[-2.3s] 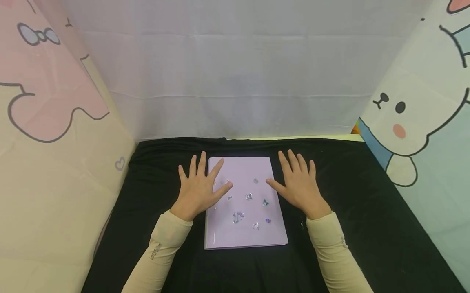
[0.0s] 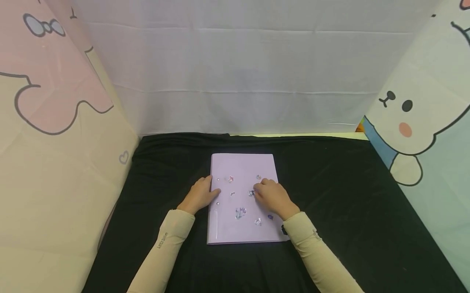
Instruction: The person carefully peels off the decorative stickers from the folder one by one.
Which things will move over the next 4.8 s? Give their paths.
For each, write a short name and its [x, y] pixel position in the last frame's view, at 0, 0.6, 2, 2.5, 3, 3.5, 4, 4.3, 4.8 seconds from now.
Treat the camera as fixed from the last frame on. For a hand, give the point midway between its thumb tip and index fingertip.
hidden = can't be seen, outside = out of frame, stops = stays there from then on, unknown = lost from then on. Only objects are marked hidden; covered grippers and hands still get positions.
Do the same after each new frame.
white and purple character sticker: [251, 193] [251, 193] [300, 183] stops
right hand: [254, 190] [254, 189] [307, 183] [310, 184] [295, 178] [268, 174] [258, 178] [259, 177] [263, 175]

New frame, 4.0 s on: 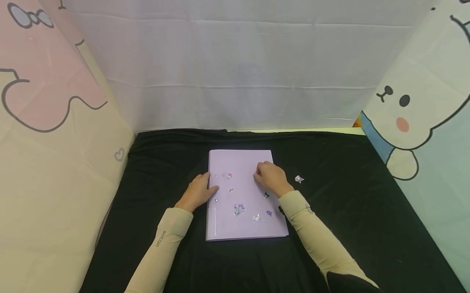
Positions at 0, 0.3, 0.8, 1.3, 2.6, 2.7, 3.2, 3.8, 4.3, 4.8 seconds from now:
small round sticker: [256, 173] [257, 173] [258, 172] [276, 173] [281, 175] stops
right hand: [256, 174] [257, 174] [261, 172] [279, 174] [293, 174] [290, 173] [263, 168] [235, 172] [230, 176] [229, 177]

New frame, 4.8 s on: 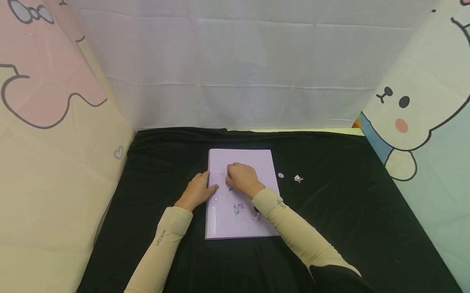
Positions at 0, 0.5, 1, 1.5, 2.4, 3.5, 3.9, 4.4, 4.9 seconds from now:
pink character sticker: [228, 175] hidden hidden hidden [292, 170] stops
right hand: [229, 175] [235, 173] [262, 168] [289, 171] [298, 173] [234, 184] [231, 188] stops

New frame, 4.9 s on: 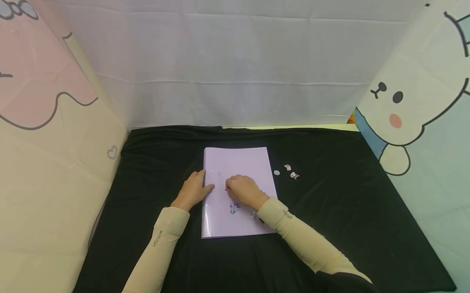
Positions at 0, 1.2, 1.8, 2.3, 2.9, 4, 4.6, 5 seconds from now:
tiny oblong sticker: [227, 190] hidden hidden hidden [292, 190] stops
right hand: [226, 189] [226, 189] [235, 187] [270, 186] [301, 193] [262, 190] [253, 208] [253, 212]

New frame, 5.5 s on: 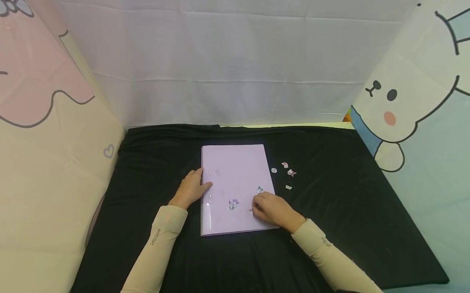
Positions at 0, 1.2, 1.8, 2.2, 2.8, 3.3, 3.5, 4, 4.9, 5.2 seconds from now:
white cartoon sticker: [251, 211] [296, 197] stops
large blue-purple sticker: [234, 204] [234, 204] [234, 204] [234, 204] [234, 204] [233, 205] [233, 205] [233, 205] [233, 204] [240, 195]
right hand: [254, 208] [306, 197] [303, 193] [285, 190] [242, 192] [234, 200] [234, 200] [233, 201] [234, 201] [244, 193]

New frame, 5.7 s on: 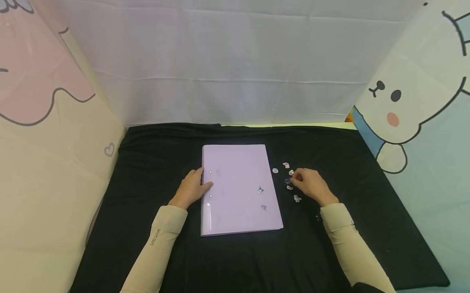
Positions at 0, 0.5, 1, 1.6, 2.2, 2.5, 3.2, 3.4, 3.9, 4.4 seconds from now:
large blue-purple sticker: [289, 181] [310, 183] [310, 184] [310, 184] [310, 185] [310, 185] [310, 185] [310, 185] [310, 185] hidden
teal and purple character sticker: [261, 190] [261, 190] [261, 190] [261, 190] [261, 190] [261, 190] [260, 190] [260, 190] [263, 188] [293, 182]
right hand: [292, 181] [314, 183] [315, 183] [296, 178] [268, 182] [261, 187] [260, 190] [260, 189] [263, 186] [294, 180]

